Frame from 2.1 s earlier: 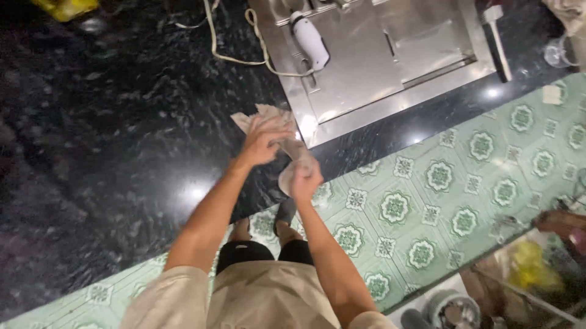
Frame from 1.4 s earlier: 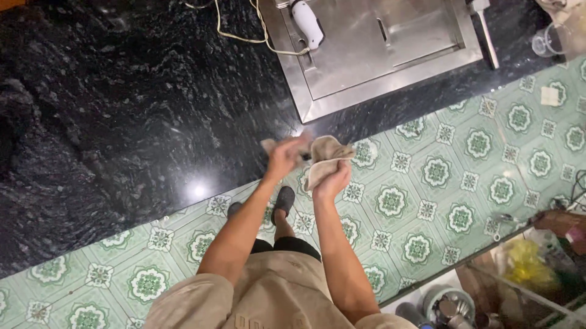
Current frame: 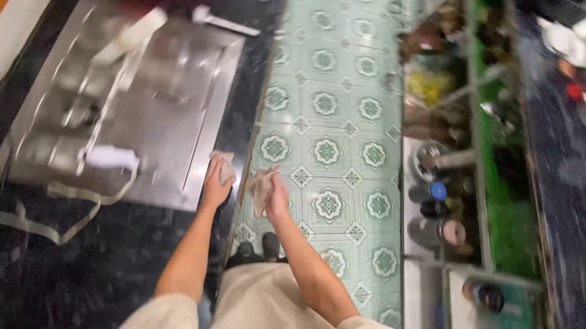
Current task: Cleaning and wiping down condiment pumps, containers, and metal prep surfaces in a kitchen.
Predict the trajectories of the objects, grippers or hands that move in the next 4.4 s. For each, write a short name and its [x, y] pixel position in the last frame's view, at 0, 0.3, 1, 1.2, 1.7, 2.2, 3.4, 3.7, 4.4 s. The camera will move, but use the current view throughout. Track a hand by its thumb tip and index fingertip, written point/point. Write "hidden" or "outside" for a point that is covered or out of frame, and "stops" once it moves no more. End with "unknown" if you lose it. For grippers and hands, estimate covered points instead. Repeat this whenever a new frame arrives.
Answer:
small light beige cloth: [224, 167] [244, 158] [241, 133] [258, 143] [339, 186] [405, 249] [256, 143] [277, 106] [295, 66]
tan wiping cloth: [262, 189] [267, 189] [264, 172] [272, 173] [348, 200] [412, 268] [270, 150] [292, 112] [322, 59]
left hand: [230, 175]/[224, 156] [250, 172]/[244, 151] [238, 148]/[239, 131] [258, 154]/[257, 140] [347, 182]/[347, 171] [416, 236]/[415, 230] [268, 166]/[262, 150] [287, 130]/[283, 113] [305, 83]/[298, 64]
right hand: [275, 175]/[267, 171] [283, 177]/[277, 173] [280, 162]/[277, 159] [289, 163]/[283, 160] [366, 193]/[362, 189] [433, 273]/[430, 260] [266, 160]/[269, 142] [290, 116]/[290, 101] [332, 49]/[326, 49]

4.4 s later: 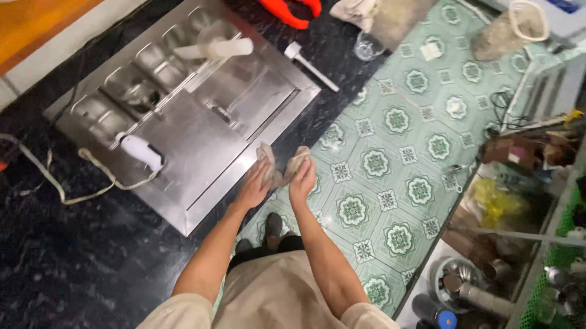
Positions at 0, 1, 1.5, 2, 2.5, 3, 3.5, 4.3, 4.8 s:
small light beige cloth: [266, 162] [283, 144] [276, 141] [272, 131] [274, 124] [278, 121] [275, 132] [244, 134] [236, 128]
tan wiping cloth: [295, 165] [308, 125] [314, 113] [282, 112] [276, 84] [291, 96] [299, 117] [263, 117] [253, 111]
left hand: [271, 180]/[269, 161] [287, 163]/[284, 144] [272, 137]/[255, 131] [278, 131]/[262, 124] [267, 122]/[250, 114] [276, 128]/[262, 113] [284, 142]/[272, 129] [260, 147]/[248, 129] [253, 140]/[239, 121]
right hand: [306, 161]/[305, 156] [297, 139]/[304, 115] [311, 116]/[320, 101] [282, 116]/[278, 96] [275, 83]/[276, 68] [284, 119]/[274, 104] [287, 127]/[290, 116] [266, 122]/[257, 110] [249, 124]/[243, 96]

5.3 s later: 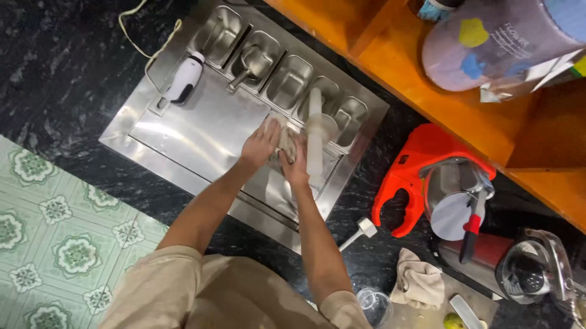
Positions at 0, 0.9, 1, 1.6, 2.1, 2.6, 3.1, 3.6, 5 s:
small light beige cloth: [274, 126] [239, 161] [237, 163] [212, 151] [198, 128] [189, 86] [177, 70] [176, 89] [171, 134]
tan wiping cloth: [289, 145] [269, 161] [266, 156] [239, 152] [235, 134] [230, 101] [218, 100] [206, 123] [213, 155]
white corded electric frother: [185, 79] [185, 79] [185, 79] [185, 79] [185, 79] [185, 79] [151, 61] [173, 68] [173, 68]
left hand: [273, 143]/[281, 125] [246, 173]/[247, 160] [245, 175]/[246, 162] [221, 168]/[220, 149] [215, 146]/[212, 124] [205, 109]/[204, 87] [193, 81]/[184, 56] [184, 114]/[183, 94] [269, 151]/[272, 153]
right hand: [280, 151]/[294, 133] [250, 179]/[244, 164] [251, 177]/[244, 163] [236, 176]/[235, 153] [215, 148]/[232, 125] [205, 103]/[227, 87] [191, 98]/[209, 81] [175, 125]/[190, 109] [295, 173]/[285, 171]

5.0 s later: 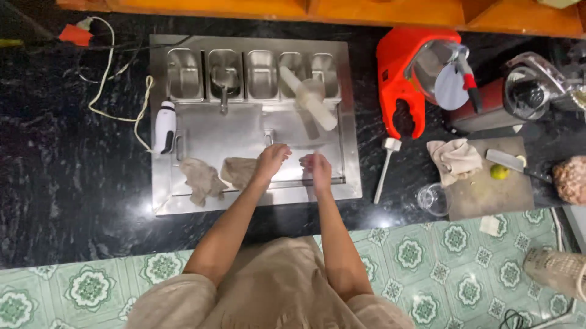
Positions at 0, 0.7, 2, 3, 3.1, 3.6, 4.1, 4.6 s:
white plastic condiment pump: [309, 96] [315, 108] [280, 123] [313, 222] [306, 234] [227, 292] outside outside
pair of small steel pans: [309, 73] [309, 73] [312, 86] [339, 249] [331, 261] [264, 306] [172, 310] outside
left hand: [286, 146]/[288, 147] [314, 127]/[321, 134] [296, 144]/[295, 143] [303, 255]/[305, 250] [295, 268]/[296, 264] [218, 327]/[219, 320] outside outside
right hand: [316, 151]/[306, 156] [325, 148]/[317, 142] [310, 95]/[317, 99] [332, 272]/[337, 273] [323, 287]/[329, 288] outside outside outside

